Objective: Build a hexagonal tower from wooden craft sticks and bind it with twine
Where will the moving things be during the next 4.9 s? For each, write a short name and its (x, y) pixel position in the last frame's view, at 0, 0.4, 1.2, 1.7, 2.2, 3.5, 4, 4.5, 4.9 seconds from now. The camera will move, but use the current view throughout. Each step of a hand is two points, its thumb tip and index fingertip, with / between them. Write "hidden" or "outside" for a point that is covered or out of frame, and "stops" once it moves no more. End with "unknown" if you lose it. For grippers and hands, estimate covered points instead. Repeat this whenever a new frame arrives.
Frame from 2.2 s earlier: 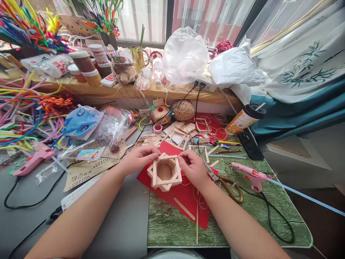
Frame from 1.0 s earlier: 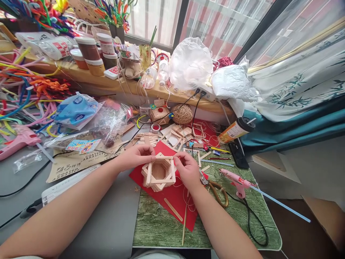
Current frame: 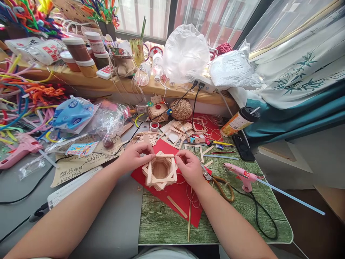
left hand: (156, 155)/(153, 157) (155, 157)/(153, 158) (148, 177)/(154, 159) stops

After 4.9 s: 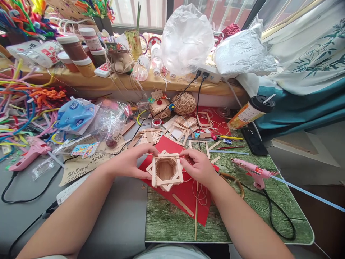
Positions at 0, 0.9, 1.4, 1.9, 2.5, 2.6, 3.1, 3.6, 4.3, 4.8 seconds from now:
left hand: (151, 178)/(159, 157) (162, 188)/(160, 160) (161, 188)/(163, 155) (159, 197)/(161, 148) (139, 160)/(136, 160) (139, 162)/(138, 160) (148, 189)/(147, 153) (140, 164)/(138, 164) (155, 202)/(150, 152) (139, 158)/(138, 160)
right hand: (181, 159)/(178, 157) (183, 158)/(180, 158) (184, 157)/(182, 154) (185, 158)/(183, 156) (184, 140)/(183, 136) (186, 138)/(186, 133) (195, 167)/(192, 162) (212, 199)/(211, 201) (204, 200)/(202, 200) (204, 207)/(201, 208)

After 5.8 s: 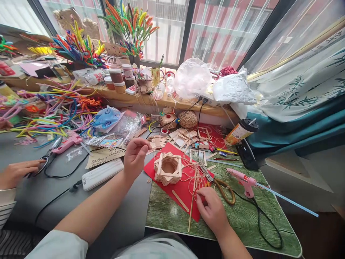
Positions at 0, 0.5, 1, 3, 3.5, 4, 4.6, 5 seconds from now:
wooden craft stick tower: (168, 168) (170, 167) (169, 167) (170, 153) (161, 143) (168, 154) (177, 170) (178, 163)
left hand: (145, 148)/(146, 146) (157, 180)/(161, 147) (160, 181)/(166, 148) unknown
right hand: (199, 196)/(196, 194) (185, 179)/(186, 170) (178, 177)/(185, 165) (190, 164)/(189, 154) (196, 156)/(194, 157) (190, 158)/(194, 150) (190, 162)/(189, 154) (181, 161)/(180, 151)

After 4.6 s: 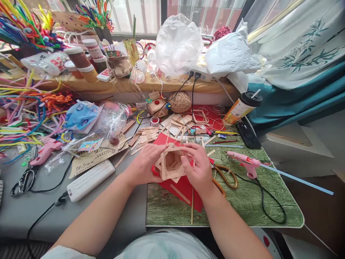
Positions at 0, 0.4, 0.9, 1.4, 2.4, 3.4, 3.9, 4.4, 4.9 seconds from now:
wooden craft stick tower: (172, 163) (168, 158) (162, 150) (166, 158) (171, 159) (172, 160) (168, 162) (167, 162) (165, 157)
left hand: (166, 176)/(168, 146) (166, 171)/(162, 142) (164, 164)/(147, 139) (150, 158)/(152, 144) (148, 151)/(148, 148) (151, 151)/(148, 147) (154, 152)/(150, 149) (155, 154)/(153, 149) (157, 153)/(154, 149)
right hand: (185, 156)/(183, 147) (174, 157)/(171, 145) (158, 167)/(180, 140) (173, 170)/(188, 141) (183, 172)/(197, 144) (183, 173)/(195, 143) (179, 176)/(187, 146) (175, 176)/(178, 148) (176, 176)/(179, 159)

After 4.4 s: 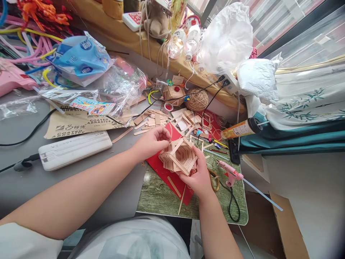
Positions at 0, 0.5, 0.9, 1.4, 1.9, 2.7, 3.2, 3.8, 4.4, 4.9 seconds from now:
wooden craft stick tower: (179, 156) (181, 152) (183, 152) (183, 152) (183, 152) (183, 151) stops
left hand: (170, 145)/(169, 139) (174, 145)/(171, 139) (175, 144)/(171, 139) (175, 145)/(173, 142) (175, 143)/(172, 141) (173, 143)/(172, 142) (173, 143)/(172, 142) (174, 138)/(169, 136) (176, 140)/(170, 137) (173, 138)/(169, 136)
right hand: (179, 171)/(193, 147) (185, 172)/(197, 158) (185, 173)/(188, 170) (184, 173)/(186, 168) (185, 172)/(189, 161) (184, 168)/(182, 163) (185, 169)/(188, 161) (183, 168)/(184, 161) (183, 170)/(185, 167) (180, 170)/(187, 161)

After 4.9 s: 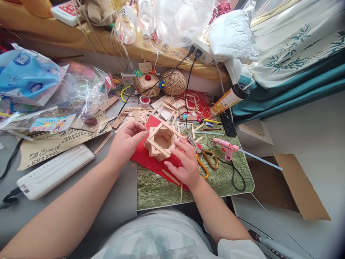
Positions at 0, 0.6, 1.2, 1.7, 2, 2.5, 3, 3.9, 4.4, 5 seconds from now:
left hand: (149, 132)/(146, 131) (143, 129)/(139, 127) (139, 128)/(137, 127) (135, 125)/(131, 124) (138, 125)/(134, 124) (143, 128)/(138, 128) (148, 132)/(142, 132) (132, 122)/(128, 122) (129, 121)/(125, 121) (124, 122)/(121, 119)
right hand: (168, 162)/(170, 151) (160, 157)/(165, 154) (158, 157)/(161, 157) (160, 157)/(163, 158) (161, 158)/(163, 158) (158, 157)/(163, 157) (160, 156)/(162, 156) (160, 157)/(163, 158) (163, 156)/(163, 157) (165, 157)/(164, 157)

